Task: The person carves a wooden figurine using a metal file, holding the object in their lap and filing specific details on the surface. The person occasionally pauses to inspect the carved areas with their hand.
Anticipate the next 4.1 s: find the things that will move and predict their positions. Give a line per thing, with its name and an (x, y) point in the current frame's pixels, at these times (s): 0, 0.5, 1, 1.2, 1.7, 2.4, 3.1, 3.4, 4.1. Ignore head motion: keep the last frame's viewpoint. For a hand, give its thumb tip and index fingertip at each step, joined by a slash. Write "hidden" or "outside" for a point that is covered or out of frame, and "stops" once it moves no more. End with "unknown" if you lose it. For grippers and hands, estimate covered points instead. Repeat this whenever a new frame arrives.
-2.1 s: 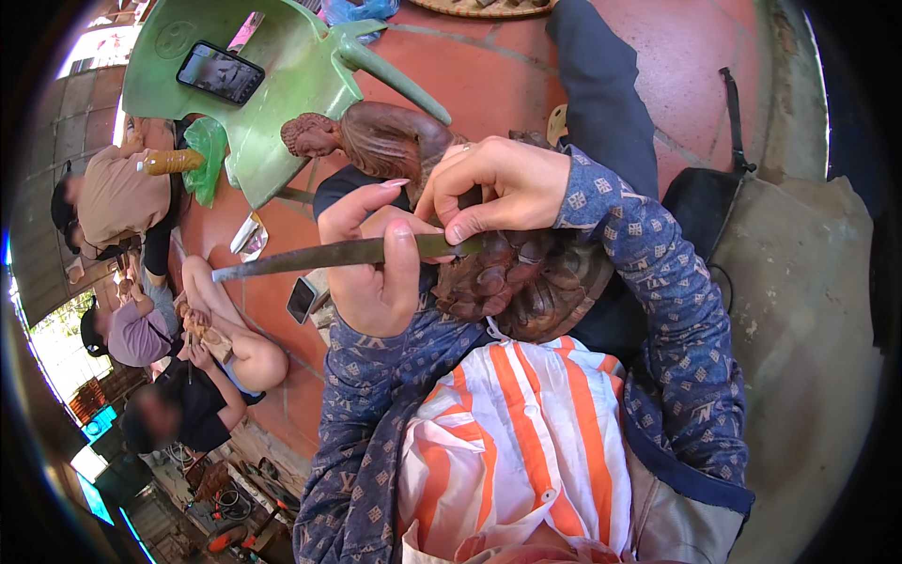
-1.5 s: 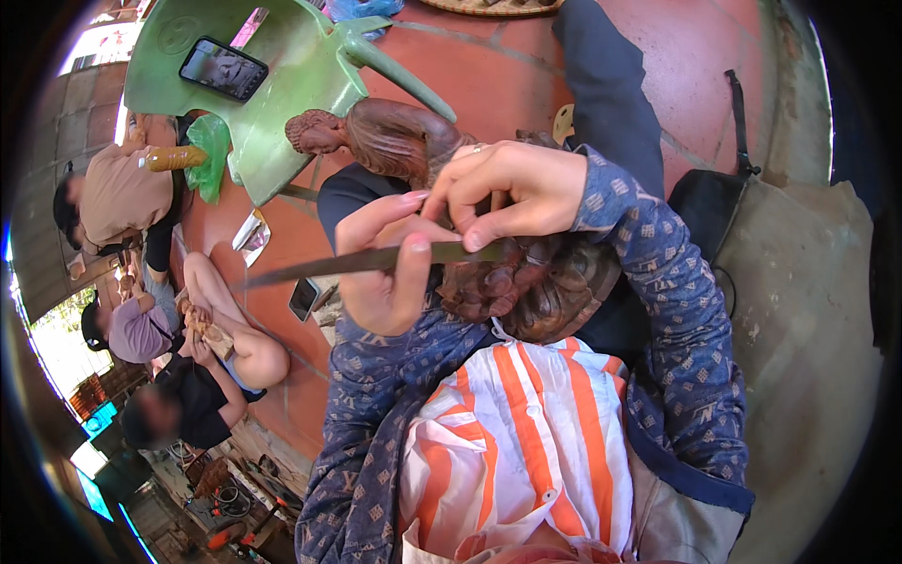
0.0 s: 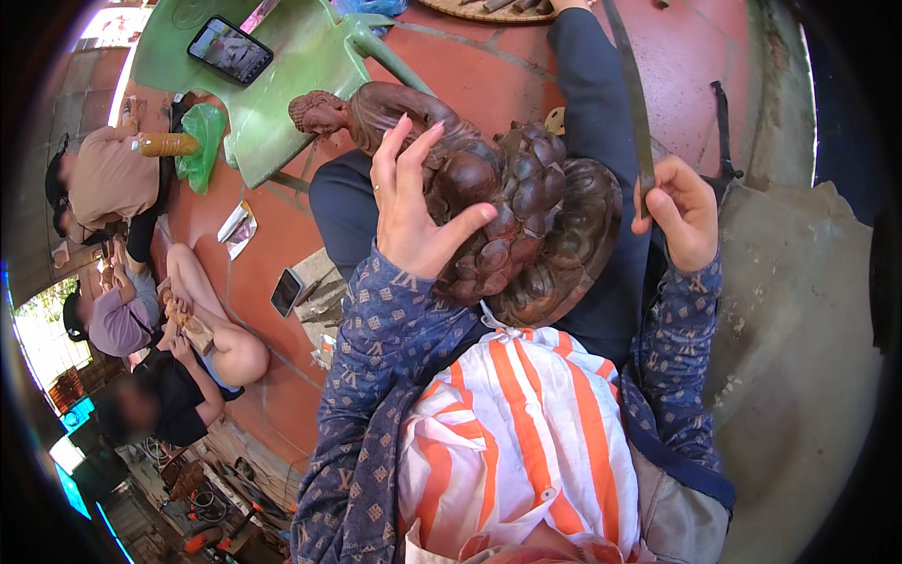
flat metal file: (636, 99) (665, 132) (424, 138) (486, 105) (425, 261) (471, 322) (469, 347) (467, 344) (480, 333)
carved wooden Buddha figurine: (472, 183) (463, 194) (467, 209) (468, 202) (458, 174) (464, 178) stops
left hand: (476, 203)/(441, 131) (420, 209)/(412, 181) (383, 139)/(499, 116) (423, 114)/(486, 146) (338, 295)/(436, 290) (497, 417)/(456, 361) (517, 399)/(461, 369) (511, 393)/(454, 366) (532, 393)/(466, 366)
right hand: (647, 189)/(642, 190) (594, 206)/(590, 189) (530, 208)/(523, 195) (512, 204)/(512, 179) (506, 218)/(499, 197) (512, 254)/(508, 228) (507, 263)/(504, 236) stops

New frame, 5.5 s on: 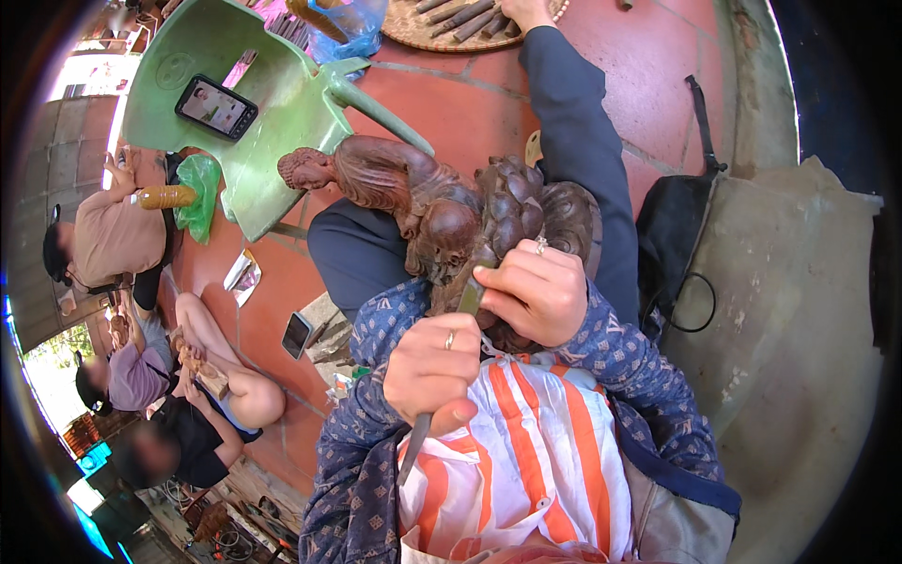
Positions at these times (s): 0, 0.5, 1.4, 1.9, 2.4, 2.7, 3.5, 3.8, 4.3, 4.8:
flat metal file: (443, 364) (430, 349) (400, 343) (393, 334) (396, 317) (393, 321) (401, 309) (397, 314) (403, 311) (397, 317)
left hand: (476, 406)/(436, 390) (441, 393)/(424, 381) (403, 362)/(405, 361) (385, 345)/(393, 354) (378, 325)/(393, 342) (381, 321)/(394, 346) (392, 326)/(397, 341) (396, 330)/(397, 343) (402, 328)/(400, 339) (397, 338)/(394, 343)
right hand: (485, 293)/(486, 272) (481, 290)/(480, 265) (472, 283)/(473, 263) (464, 280)/(467, 265) stops

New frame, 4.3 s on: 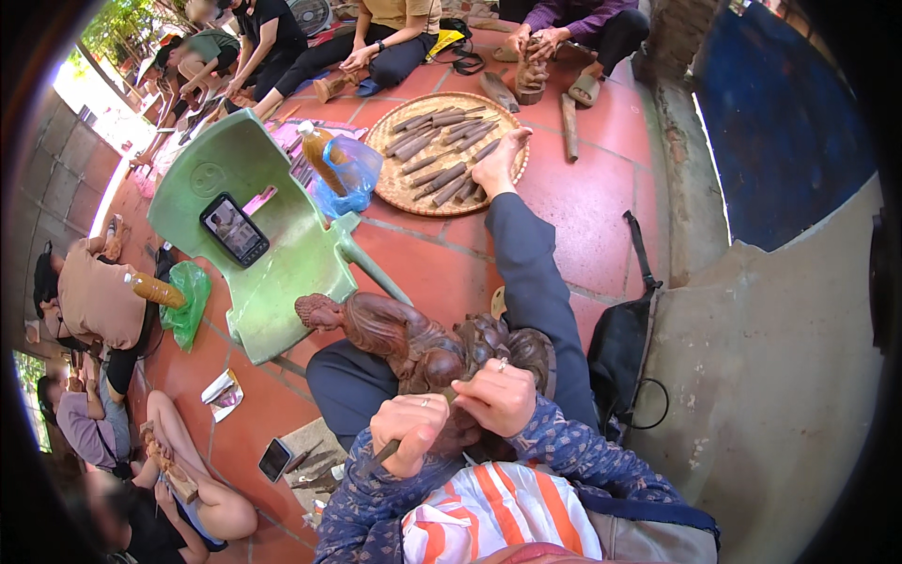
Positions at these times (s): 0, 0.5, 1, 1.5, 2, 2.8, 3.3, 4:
flat metal file: (411, 429) (407, 433) (407, 433) (409, 426) (403, 430) (425, 467) (421, 455) (430, 468)
left hand: (427, 430)/(413, 447) (424, 437)/(409, 451) (421, 437)/(409, 453) (420, 435)/(410, 451) (418, 440)/(402, 453) (441, 500)/(420, 493) (432, 481)/(411, 482) (458, 496)/(425, 493)
right hand: (457, 401)/(457, 388) (454, 405)/(455, 393) (454, 407)/(455, 395) (455, 403)/(456, 390) (452, 407)/(455, 393) (467, 428)/(466, 407) (460, 429)/(455, 403) (465, 433)/(459, 414)

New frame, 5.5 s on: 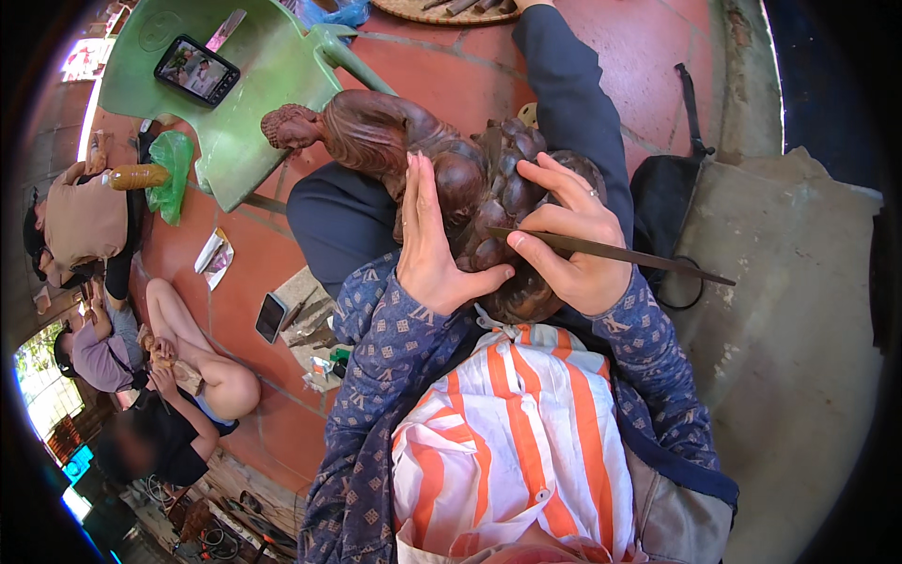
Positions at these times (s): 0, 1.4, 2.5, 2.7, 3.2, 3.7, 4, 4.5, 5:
flat metal file: (613, 252) (628, 198) (621, 203) (616, 213) (624, 210) (626, 190) (618, 187) (611, 170) (603, 152)
left hand: (503, 272)/(423, 153) outside outside (243, 524)/(440, 482) (507, 288)/(411, 181) (508, 280)/(422, 179) unknown
right hand: (519, 238)/(528, 228) (529, 230)/(535, 216) (527, 228)/(534, 217) (522, 230)/(528, 219) (526, 227)/(531, 217) (527, 223)/(533, 210) (515, 223)/(523, 208) (517, 226)/(521, 210) (518, 221)/(522, 201)

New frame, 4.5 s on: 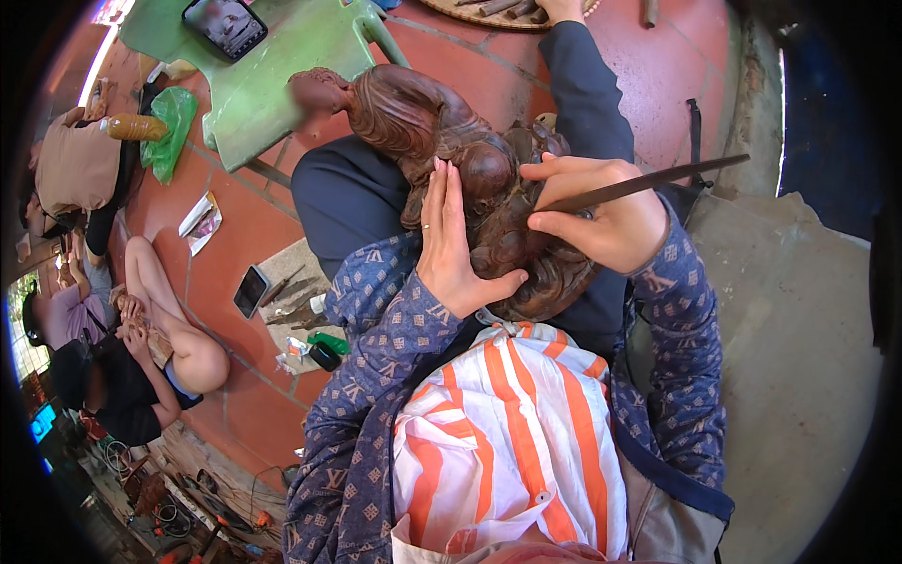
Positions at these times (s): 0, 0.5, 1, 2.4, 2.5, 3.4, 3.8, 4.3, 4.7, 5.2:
flat metal file: (634, 185) (630, 167) (622, 163) (634, 222) (628, 232) (637, 211) (627, 211) (625, 218) (633, 200) (628, 217)

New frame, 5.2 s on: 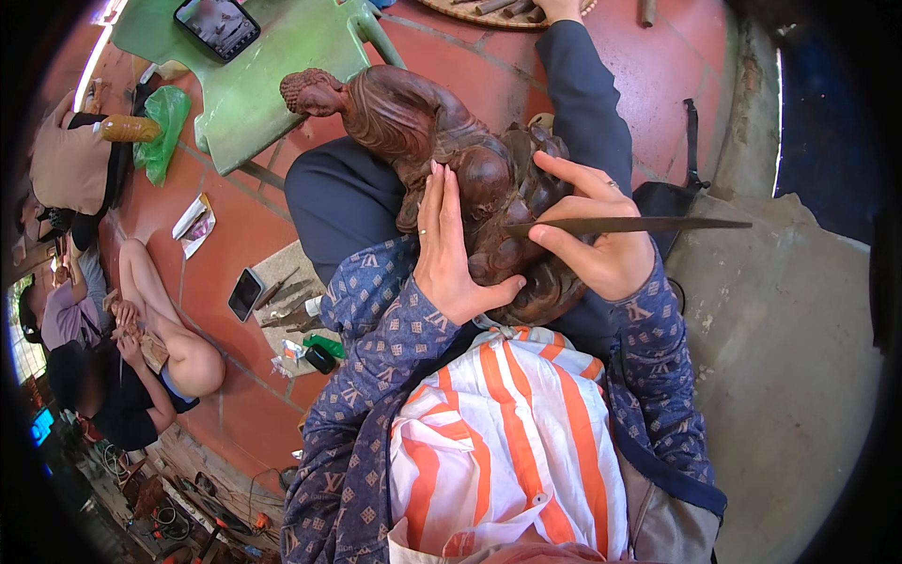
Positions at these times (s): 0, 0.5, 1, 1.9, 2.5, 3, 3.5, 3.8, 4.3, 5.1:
flat metal file: (627, 224) (644, 213) (642, 220) (640, 208) (636, 207) (637, 204) (635, 213) (635, 207) (636, 195) (641, 230)
right hand: (546, 230)/(549, 218) (570, 225)/(567, 217) (556, 236)/(557, 225) (557, 234)/(559, 222) (555, 228)/(559, 222) (559, 217)/(560, 214) (558, 217)/(559, 213) (555, 214)/(558, 210) (555, 207)/(556, 202) (561, 229)/(561, 221)

